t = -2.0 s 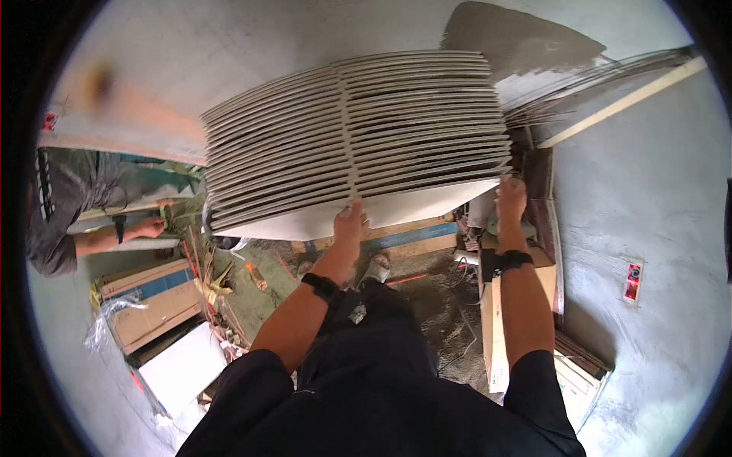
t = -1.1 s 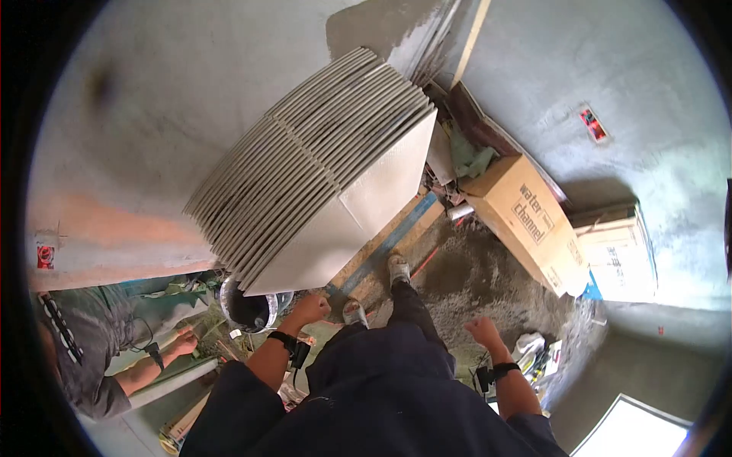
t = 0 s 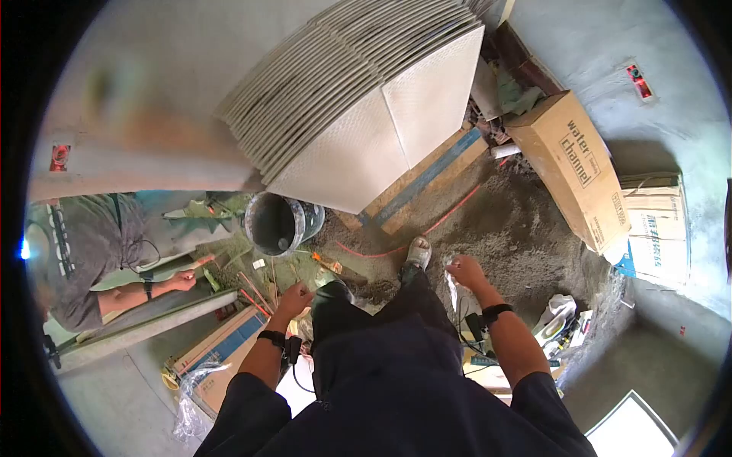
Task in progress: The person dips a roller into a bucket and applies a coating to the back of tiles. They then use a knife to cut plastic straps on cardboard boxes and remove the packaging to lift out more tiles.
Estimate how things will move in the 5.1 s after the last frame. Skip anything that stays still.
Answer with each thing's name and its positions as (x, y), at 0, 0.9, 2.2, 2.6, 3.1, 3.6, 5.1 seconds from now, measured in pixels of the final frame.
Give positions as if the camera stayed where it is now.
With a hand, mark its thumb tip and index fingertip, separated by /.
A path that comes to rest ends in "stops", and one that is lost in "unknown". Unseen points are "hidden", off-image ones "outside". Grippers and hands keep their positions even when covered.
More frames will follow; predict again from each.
paint roller with orange handle: (318, 258) (291, 239) (280, 226) (286, 224) (282, 228) (286, 227) (279, 236)
left hand: (313, 292)/(307, 295) (290, 313)/(291, 311) (275, 309)/(278, 307) (276, 308)/(279, 307) (273, 305)/(277, 304) (273, 304)/(276, 303) (305, 316)/(306, 317)
right hand: (449, 266)/(455, 272) (309, 266)/(315, 263) (280, 229)/(284, 226) (290, 227)/(294, 226) (284, 229)/(289, 227) (285, 227)/(290, 226) (299, 256)/(307, 253)

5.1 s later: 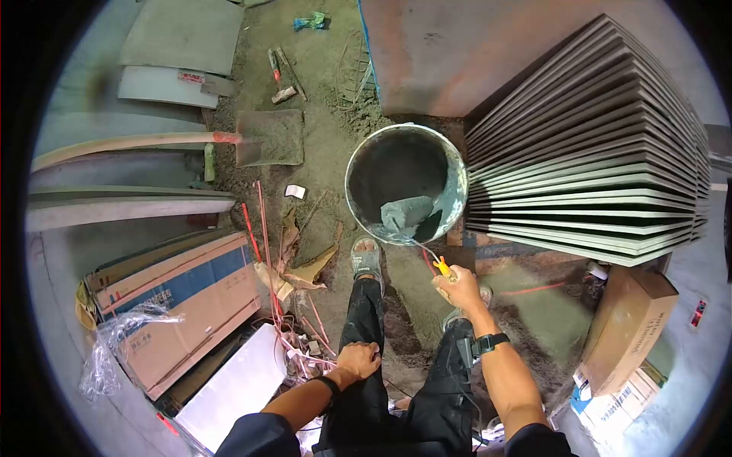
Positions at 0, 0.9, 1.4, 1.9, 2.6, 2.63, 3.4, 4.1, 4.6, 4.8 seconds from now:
paint roller with orange handle: (407, 216) (434, 217) (431, 215) (428, 214) (438, 218) (439, 217) (480, 276) (626, 283) (626, 269) (620, 266)
left hand: (379, 357)/(373, 353) (382, 365)/(376, 359) (381, 364)/(374, 358) (380, 362)/(374, 357) (382, 354)/(374, 348) (382, 354)/(374, 348) (346, 334)/(341, 328) (659, 262)/(684, 259) (636, 258)/(660, 263) (642, 257)/(659, 264)
right hand: (436, 281)/(445, 280) (441, 290)/(443, 289) (439, 292)/(439, 290) (437, 291)/(439, 290) (441, 297)/(436, 295) (441, 296)/(436, 294) (486, 376)/(477, 367) (583, 374)/(593, 366) (583, 363)/(597, 356) (582, 357)/(593, 350)

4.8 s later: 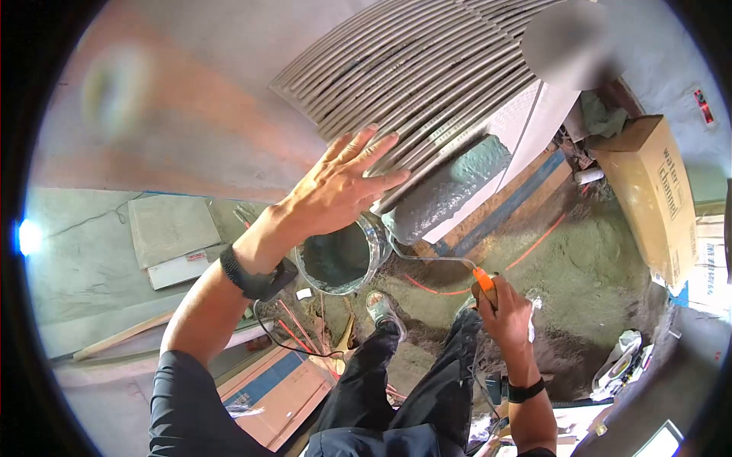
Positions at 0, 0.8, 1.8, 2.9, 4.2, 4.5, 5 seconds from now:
paint roller with orange handle: (447, 193) (458, 203) (465, 220) (492, 185) (506, 182) (516, 159) (499, 167)
left hand: (373, 194)/(405, 175) (376, 198)/(410, 177) (373, 215)/(402, 179) (384, 225)/(406, 181) (378, 231)/(398, 177) (382, 229)/(400, 178) (384, 231)/(399, 179)
right hand: (485, 295)/(494, 281) (487, 285)/(497, 280) (485, 272)/(491, 271) (524, 249)/(532, 247) (531, 239)/(533, 238) (545, 237)/(550, 235) (529, 241)/(535, 234)

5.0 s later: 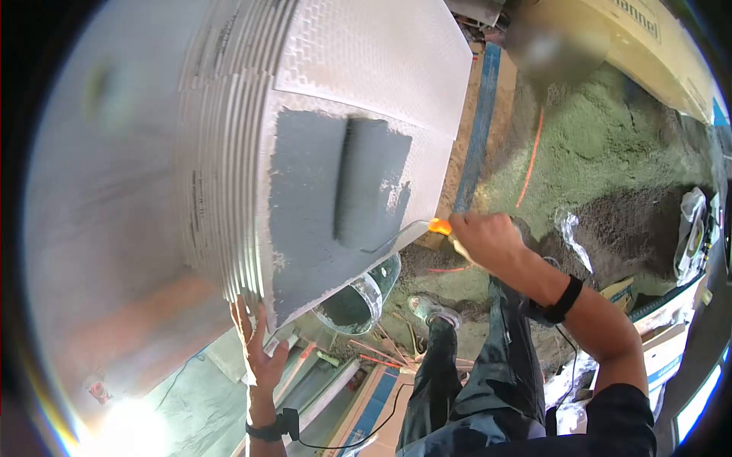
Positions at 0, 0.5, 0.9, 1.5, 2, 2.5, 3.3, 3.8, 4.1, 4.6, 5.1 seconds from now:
paint roller with orange handle: (363, 186) (438, 178) (411, 173) (443, 175) (429, 168) (445, 175) (399, 225) (436, 206) (420, 215) (434, 202) (403, 218)
left hand: (283, 345)/(264, 304) (288, 337)/(257, 304) (283, 338)/(254, 304) (287, 333)/(252, 306) (289, 334)/(254, 305) (287, 334)/(253, 311) (284, 335)/(258, 303) (286, 331)/(250, 308) (287, 334)/(252, 309) (287, 329)/(245, 313) (292, 330)/(257, 302)
right hand: (461, 235)/(463, 223) (475, 203)/(479, 204) (477, 216)/(480, 209) (477, 197)/(478, 196) (479, 198)/(483, 196) (479, 197)/(483, 197) (445, 282)/(446, 271) (450, 239)/(453, 237) (448, 260)/(450, 256) (454, 241)/(455, 239) (444, 279)/(444, 266)

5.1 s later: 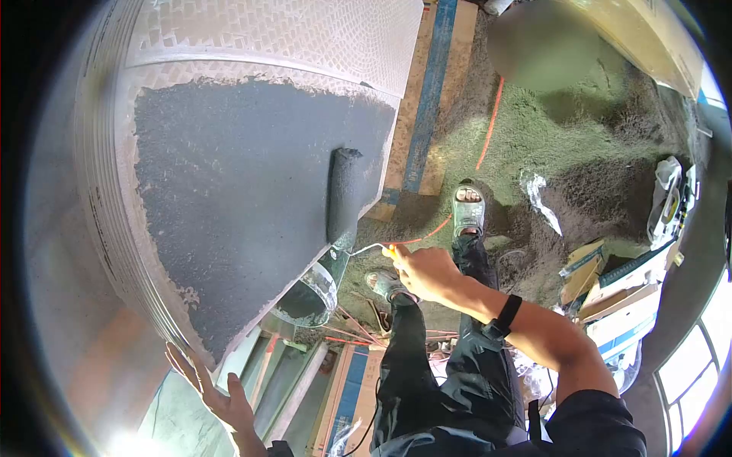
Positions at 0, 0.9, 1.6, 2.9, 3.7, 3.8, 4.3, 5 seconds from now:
paint roller with orange handle: (344, 200) (308, 210) (365, 167) (376, 145) (388, 133) (384, 132) (316, 184) (221, 285)
left hand: (231, 371)/(185, 344) (229, 382)/(189, 347) (233, 382)/(192, 346) (236, 383)/(195, 345) (230, 369)/(186, 344) (229, 373)/(187, 345) (228, 385)/(193, 348) (221, 386)/(185, 357)
right hand: (403, 270)/(401, 253) (403, 292)/(399, 272) (410, 217)/(414, 213) (414, 178)/(421, 176) (419, 161)/(425, 161) (418, 162)/(424, 159) (405, 254)/(402, 237) (349, 412)/(341, 368)

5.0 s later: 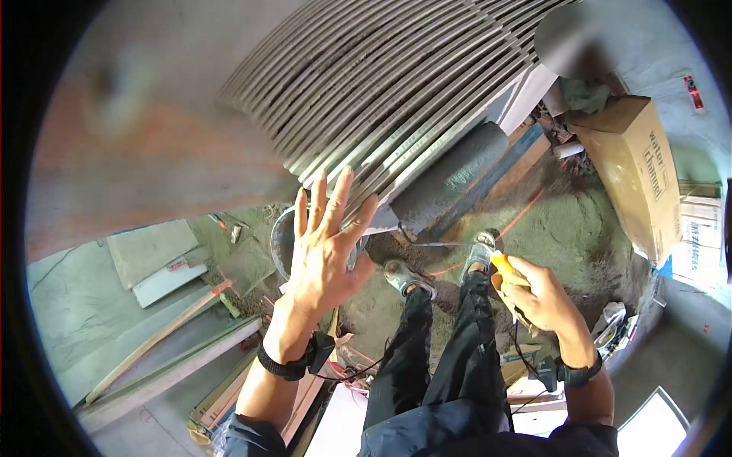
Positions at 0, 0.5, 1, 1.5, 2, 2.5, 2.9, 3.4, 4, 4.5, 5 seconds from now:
paint roller with orange handle: (450, 183) (445, 193) (436, 201) (441, 219) (349, 304) (294, 275) (318, 254) stops
left hand: (355, 254)/(374, 200) (352, 251)/(375, 200) (346, 251)/(376, 200) (347, 252)/(372, 199) (311, 374)/(307, 375) (397, 360)/(394, 350) (395, 354)/(398, 345) (381, 357)/(383, 348) (376, 345)/(377, 341) (380, 337)/(380, 331) (378, 337)/(379, 333)
right hand: (507, 288)/(504, 263) (479, 278)/(480, 269) (466, 277)/(468, 265) (448, 259)/(456, 255) (406, 346)/(406, 337) (317, 289)/(329, 280) (327, 256)/(335, 250) stops

